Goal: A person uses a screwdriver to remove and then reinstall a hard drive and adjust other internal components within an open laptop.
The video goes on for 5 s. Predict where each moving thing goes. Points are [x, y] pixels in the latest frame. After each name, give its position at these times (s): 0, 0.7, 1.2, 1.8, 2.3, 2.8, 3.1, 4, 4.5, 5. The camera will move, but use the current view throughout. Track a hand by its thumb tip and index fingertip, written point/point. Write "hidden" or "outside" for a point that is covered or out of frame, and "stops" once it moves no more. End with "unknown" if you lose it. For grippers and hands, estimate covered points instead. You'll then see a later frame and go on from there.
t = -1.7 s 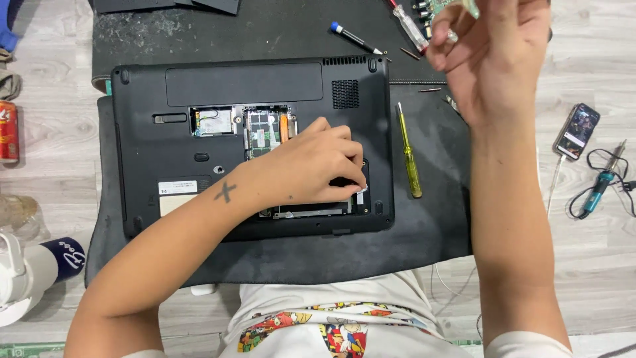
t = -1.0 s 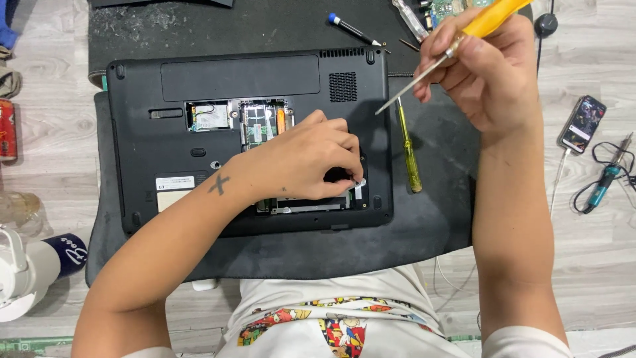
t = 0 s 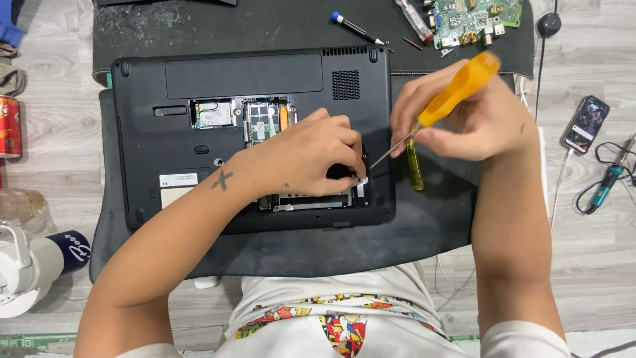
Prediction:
orange-yellow handled screwdriver: [433, 113] [401, 146] [402, 146] [395, 150] [381, 138] [375, 145] [382, 143] [381, 161] [374, 157] [378, 153]
right hand: [411, 135]/[403, 140] [380, 169]/[377, 171] [381, 166]/[377, 171] [373, 171]/[368, 169] [386, 147]/[362, 107] [381, 153]/[363, 120] [375, 155]/[368, 118] [376, 184]/[375, 147] [380, 170]/[368, 139] [386, 153]/[368, 139]

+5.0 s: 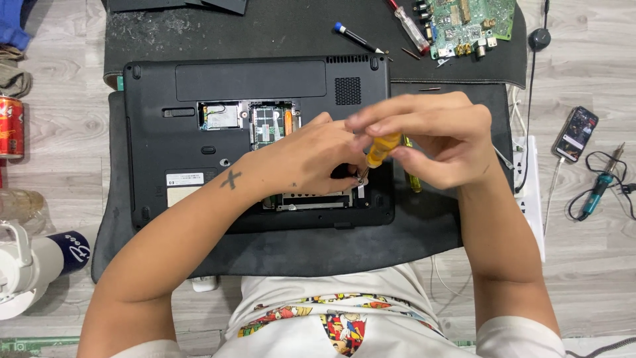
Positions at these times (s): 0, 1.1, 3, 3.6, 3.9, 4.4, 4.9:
orange-yellow handled screwdriver: [381, 150] [381, 156] [383, 157] [373, 137] [372, 137] [372, 144] [370, 167]
left hand: [354, 183]/[354, 181] [371, 177]/[371, 171] unknown
right hand: [388, 151]/[372, 137] [396, 159]/[375, 139] [373, 176]/[372, 150] [383, 158]/[363, 109] [382, 161]/[360, 110] [377, 150]/[359, 121] [378, 169]/[364, 158]

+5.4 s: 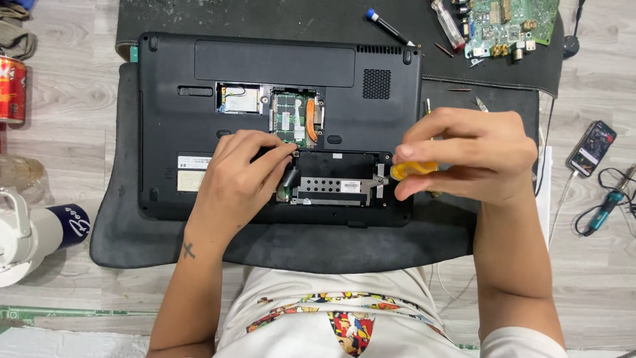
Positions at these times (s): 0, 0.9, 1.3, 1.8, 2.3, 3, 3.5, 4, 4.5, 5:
orange-yellow handled screwdriver: [407, 170] [402, 172] [401, 175] [411, 169] [402, 173] [311, 113] [312, 112] [313, 113] [312, 116] [299, 128]
right hand: [395, 192]/[404, 152] [396, 186]/[403, 163] [404, 188]/[407, 172] [408, 192]/[403, 184] [399, 171]/[394, 163] [303, 115]/[297, 85] [305, 114]/[301, 81] [306, 117]/[302, 87] [297, 122]/[299, 88] [300, 129]/[277, 103]

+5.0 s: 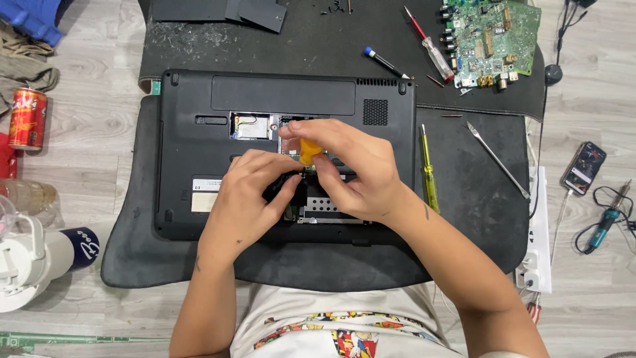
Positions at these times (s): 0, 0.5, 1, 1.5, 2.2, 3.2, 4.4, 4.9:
orange-yellow handled screwdriver: [309, 152] [297, 155] [299, 162] [294, 165] [291, 169] [297, 168] [297, 185] [295, 174]
right hand: [310, 153]/[291, 131] [303, 156]/[279, 142] [285, 169]/[271, 150] [290, 176]/[269, 151] [283, 174]/[267, 156] [295, 176]/[272, 152] [297, 183]/[277, 180] [311, 171]/[280, 164]

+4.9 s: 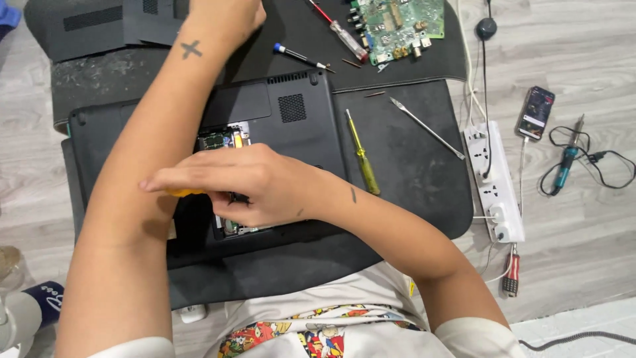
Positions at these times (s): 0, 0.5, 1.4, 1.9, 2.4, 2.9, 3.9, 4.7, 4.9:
orange-yellow handled screwdriver: [186, 192] [190, 197] [193, 179] [194, 178] [197, 180] [196, 180] [272, 186] [266, 191] [263, 198]
right hand: [211, 184]/[157, 188] [195, 198]/[161, 201] [199, 190]/[162, 171] [198, 187]/[166, 168] [202, 189]/[166, 173] [200, 189]/[167, 171] [271, 186]/[284, 153] [264, 194]/[276, 163] [264, 202]/[271, 175]

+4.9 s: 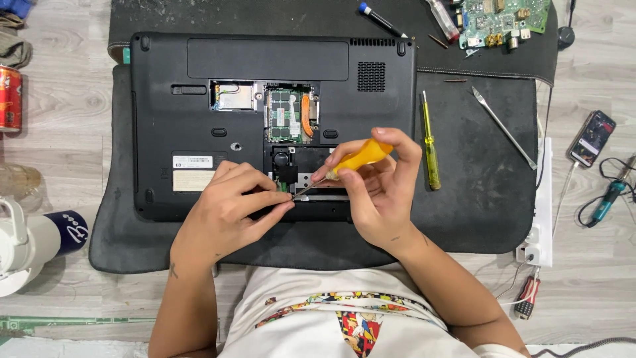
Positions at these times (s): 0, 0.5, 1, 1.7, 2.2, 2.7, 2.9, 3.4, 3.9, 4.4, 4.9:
orange-yellow handled screwdriver: [350, 164] [333, 179] [294, 197] [283, 203] [284, 202] [285, 191] [285, 195] [285, 205] [289, 209] [294, 213] [292, 204]
left hand: [291, 203]/[288, 201] [288, 200]/[288, 196] [284, 198]/[286, 195] [290, 204]/[278, 195] [282, 196]/[280, 197] [284, 202]/[279, 200] [285, 203]/[279, 199] [279, 195]/[276, 198] [281, 199]/[276, 199] [289, 196]/[286, 199] [286, 202]/[287, 201]
right hand: [344, 169]/[370, 140] [328, 186]/[347, 163] [298, 195]/[269, 184] [272, 207]/[254, 185] [289, 200]/[257, 184] [281, 210]/[259, 200] [282, 206]/[258, 193] [291, 206]/[261, 191] [279, 217]/[261, 204] [275, 235]/[268, 198] [286, 219]/[261, 186]

